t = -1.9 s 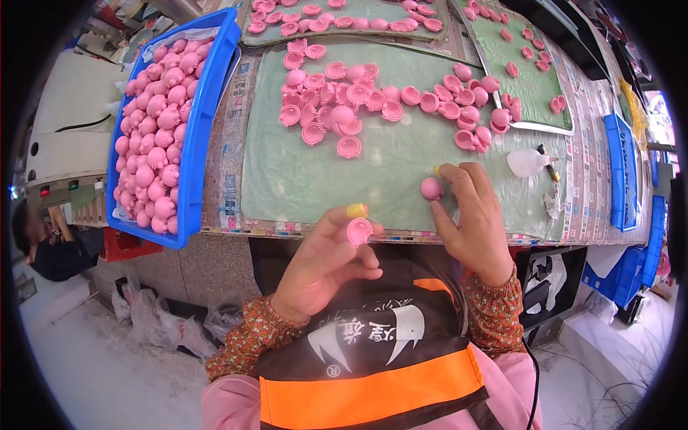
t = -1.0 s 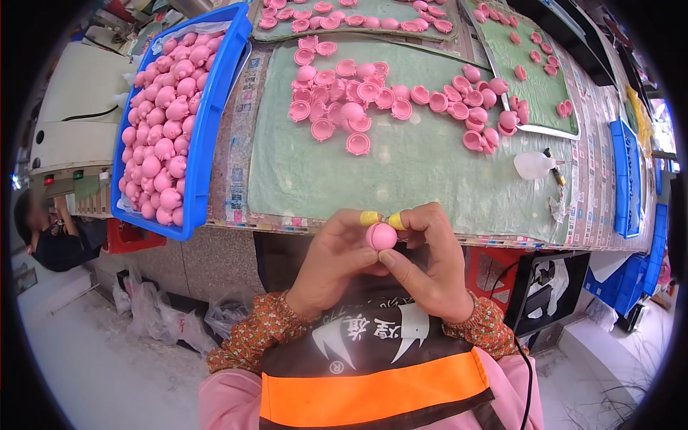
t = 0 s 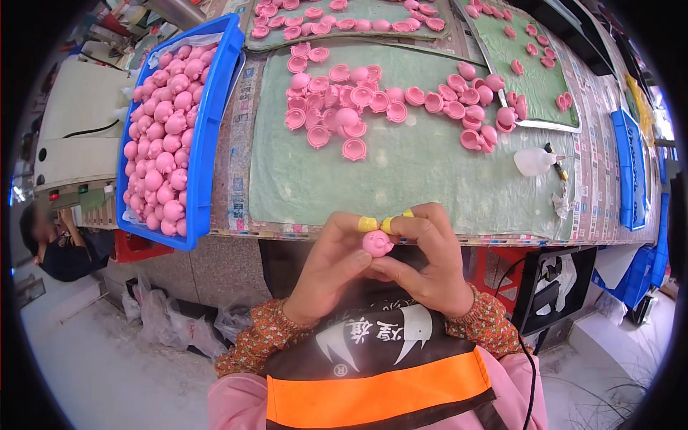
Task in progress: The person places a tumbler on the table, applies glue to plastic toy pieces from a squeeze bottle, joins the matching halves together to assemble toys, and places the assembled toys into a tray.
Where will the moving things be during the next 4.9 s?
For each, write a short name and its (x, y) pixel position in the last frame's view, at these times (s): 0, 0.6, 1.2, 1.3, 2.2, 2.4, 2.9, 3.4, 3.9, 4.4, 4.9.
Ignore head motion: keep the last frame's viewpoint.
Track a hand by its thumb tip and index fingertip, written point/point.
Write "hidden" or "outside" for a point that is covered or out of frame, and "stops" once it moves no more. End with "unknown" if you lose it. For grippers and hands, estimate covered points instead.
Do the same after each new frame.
translucent glue squeeze bottle: (533, 161) (533, 161) (533, 161) (533, 161) (533, 161) (533, 161) (533, 161) (534, 160) (469, 210) (430, 223) (435, 243)
pink toy half shell: (376, 245) (372, 250) (372, 255) (373, 255) (206, 182) (125, 166) hidden hidden hidden hidden hidden
pink domed toy half: (377, 243) (373, 248) (373, 253) (374, 253) (207, 179) (125, 163) hidden hidden hidden hidden hidden
pink toy half shell: (354, 149) (354, 149) (354, 149) (354, 149) (354, 149) (354, 149) (354, 149) (356, 151) (387, 195) (396, 235) (367, 222)
left hand: (368, 251)/(370, 223) (372, 258)/(364, 237) (374, 265)/(359, 242) (376, 266)/(360, 244) (214, 186)/(200, 162) (128, 168)/(116, 159) (158, 158)/(150, 139) (345, 156)/(347, 143) (373, 194)/(377, 181) (387, 240)/(399, 220) (354, 226)/(372, 199)
right hand: (380, 262)/(394, 229) (382, 263)/(385, 245) (388, 265)/(386, 251) (386, 265)/(384, 252) (427, 233)/(434, 213) (468, 213)/(475, 198) (539, 191)/(556, 178) (527, 160)/(544, 148) (441, 223)/(459, 187) (406, 230)/(424, 205) (420, 259)/(437, 213)

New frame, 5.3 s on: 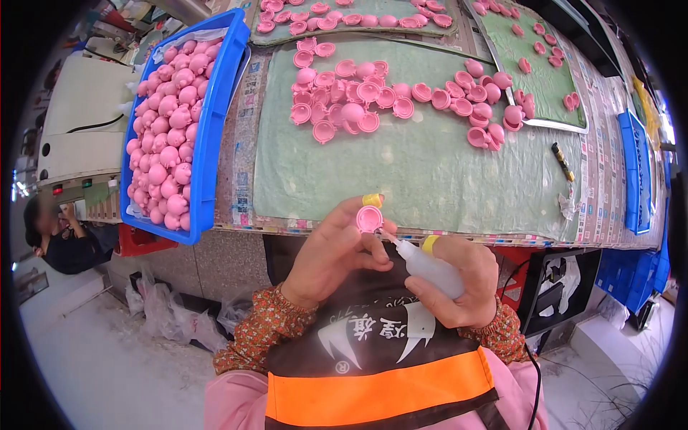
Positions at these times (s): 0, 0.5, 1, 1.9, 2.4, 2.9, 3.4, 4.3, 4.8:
translucent glue squeeze bottle: (432, 270) (426, 277) (425, 277) (447, 260) (432, 269) (424, 270) (431, 268) (523, 180) (545, 154)
left hand: (355, 226)/(375, 197) (361, 232)/(376, 203) (364, 233)/(379, 206) (348, 233)/(366, 207) (341, 226)/(362, 201) (345, 225)/(372, 214) (343, 224)/(368, 211) (339, 220)/(368, 196) (333, 235)/(367, 201)
right hand: (413, 282)/(433, 252) (408, 285)/(428, 269) (407, 285)/(426, 266) (426, 275)/(450, 234) (414, 285)/(434, 247) (402, 286)/(423, 254) (413, 278)/(432, 255) (537, 172)/(541, 156) (544, 154)/(561, 155)

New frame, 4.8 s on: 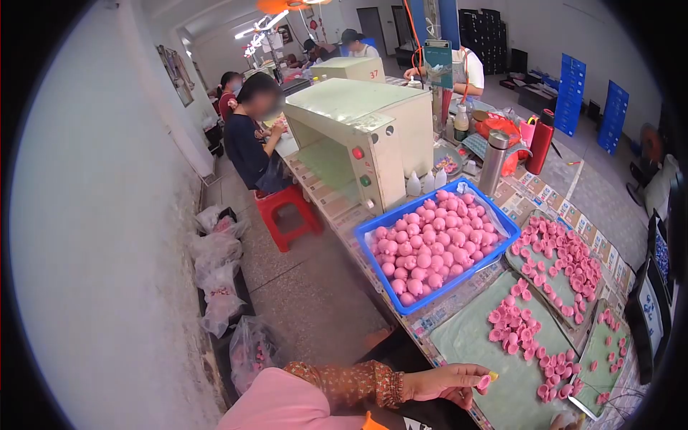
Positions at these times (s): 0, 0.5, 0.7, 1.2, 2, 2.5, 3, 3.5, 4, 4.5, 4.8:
pink toy half shell: (484, 382) (481, 386) (480, 385) (477, 383) (476, 389) (479, 394) (478, 399) (479, 405) (479, 405) (476, 404) (473, 407)
pink domed toy half: hidden hidden hidden (538, 393) (527, 413) (520, 411) (479, 403) (477, 406) (478, 406) (474, 405) (470, 407)
pink domed toy half: (545, 392) (545, 392) (541, 389) (532, 386) stops
left hand: (479, 379)/(493, 378) (478, 381)/(490, 383) (474, 379)/(484, 381) (474, 379)/(482, 377) (474, 387)/(482, 381) (474, 395)/(484, 386) (476, 403)/(486, 391) (473, 408)/(480, 397) (471, 410)/(480, 398) (470, 411)/(483, 396) (466, 413)/(474, 400)
right hand: (564, 417)/(571, 423) (535, 390)/(552, 383) (534, 389)/(551, 376) (535, 407)/(546, 398) (527, 417)/(540, 411) (518, 414)/(529, 410) (477, 412)/(492, 402) (475, 413)/(488, 407) (475, 415)/(490, 407) (468, 413)/(491, 403) (471, 414)/(486, 408)

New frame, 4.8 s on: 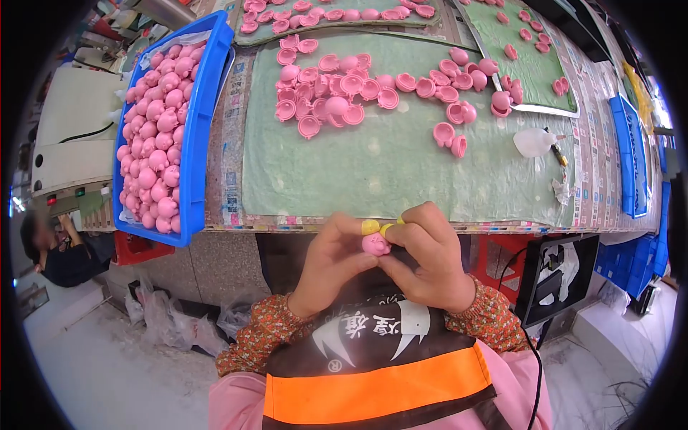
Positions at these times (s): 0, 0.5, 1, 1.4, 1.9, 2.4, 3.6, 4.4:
translucent glue squeeze bottle: (533, 142) (533, 142) (533, 142) (533, 142) (533, 142) (533, 142) (534, 143) (421, 197)
pink toy half shell: (375, 245) (367, 236) (369, 247) (369, 247) (366, 235) (122, 220) hidden hidden
pink domed toy half: (375, 243) (368, 234) (369, 245) (370, 244) (369, 233) (126, 217) hidden hidden
pink toy half shell: (354, 114) (354, 114) (354, 114) (354, 114) (354, 114) (354, 114) (355, 113) (383, 224)
left hand: (376, 259)/(370, 232) (360, 242)/(361, 216) (367, 254)/(354, 233) (368, 254)/(353, 234) (364, 243)/(353, 221) (123, 223)/(116, 214) (347, 126)/(353, 114) (375, 213)/(380, 193)
right hand: (386, 252)/(391, 236) (379, 249)/(386, 224) (383, 256)/(378, 237) (383, 259)/(382, 245) (376, 251)/(372, 228) (419, 217)/(414, 200) (528, 142)/(544, 129) (388, 221)/(406, 182)

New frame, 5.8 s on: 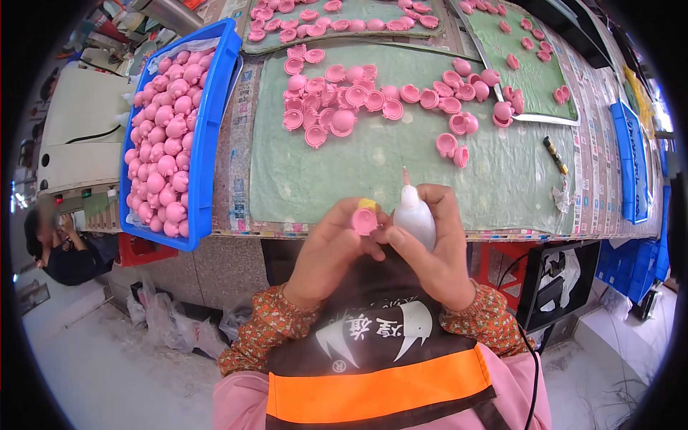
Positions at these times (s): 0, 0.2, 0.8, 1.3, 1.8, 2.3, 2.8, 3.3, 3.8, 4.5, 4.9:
translucent glue squeeze bottle: (414, 219) (422, 226) (412, 275) (411, 274) (424, 258) (439, 246) (430, 256) (415, 268) (409, 268) (419, 257) (416, 261)
pink toy half shell: (364, 221) (346, 214) (353, 221) (358, 225) (355, 227) (339, 224) (330, 221) (346, 226) (354, 233) (346, 225) (348, 227)
left hand: (354, 230)/(373, 203) (328, 225)/(358, 200) (339, 232)/(363, 200) (345, 235)/(367, 205) (338, 231)/(368, 215) (330, 234)/(343, 205) (321, 234)/(334, 195) (326, 225)/(356, 210) (335, 233)/(363, 216) (328, 227)/(354, 208) (335, 230)/(356, 211)
right hand: (393, 229)/(409, 202) (416, 246)/(426, 204) (397, 287)/(419, 266) (395, 284)/(417, 267) (405, 275)/(428, 243) (430, 257)/(444, 209) (417, 271)/(431, 221) (397, 281)/(414, 251) (392, 283)/(410, 254) (405, 272)/(418, 240) (397, 278)/(413, 246)

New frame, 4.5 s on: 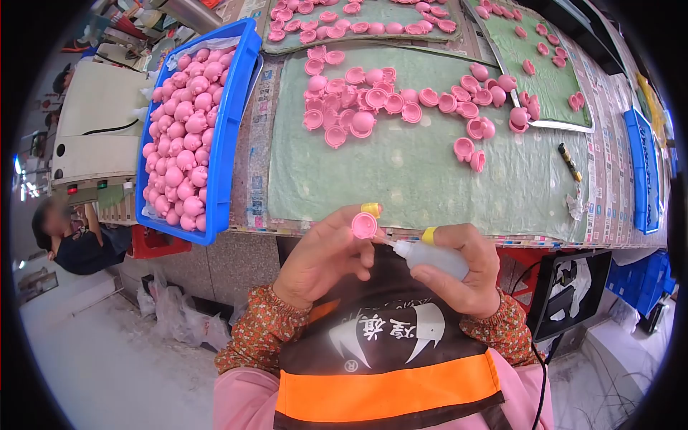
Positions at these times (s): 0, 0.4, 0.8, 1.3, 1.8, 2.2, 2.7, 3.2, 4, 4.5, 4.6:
translucent glue squeeze bottle: (434, 259) (431, 263) (432, 264) (503, 197) (520, 161) stops
pink toy half shell: (363, 225) (365, 228) (365, 227) (350, 220) (340, 212) (333, 211) (334, 212) (352, 214) (375, 225) (385, 232) (386, 234)
pink domed toy half: (478, 160) (478, 160) (478, 160) (478, 160) (478, 160) (478, 160) (478, 160) (479, 160) (444, 196) (409, 231) (400, 235)
left hand: (346, 226)/(372, 208) (352, 229)/(373, 212) (353, 230)/(373, 212) (332, 225)/(355, 203) (316, 219)/(342, 203) (311, 214)/(337, 203) (310, 217)/(335, 203) (334, 222)/(347, 192) (367, 240)/(372, 208) (381, 247)/(381, 216) (382, 247)/(382, 217)
right hand: (420, 273)/(434, 242) (411, 279)/(429, 248) (413, 279)/(430, 247) (499, 200)/(521, 164) (511, 165)/(533, 140) (527, 180)/(548, 156) (521, 185)/(549, 171) (476, 175)/(485, 164) (454, 206)/(463, 188) (415, 245)/(421, 221) (405, 251)/(411, 224)

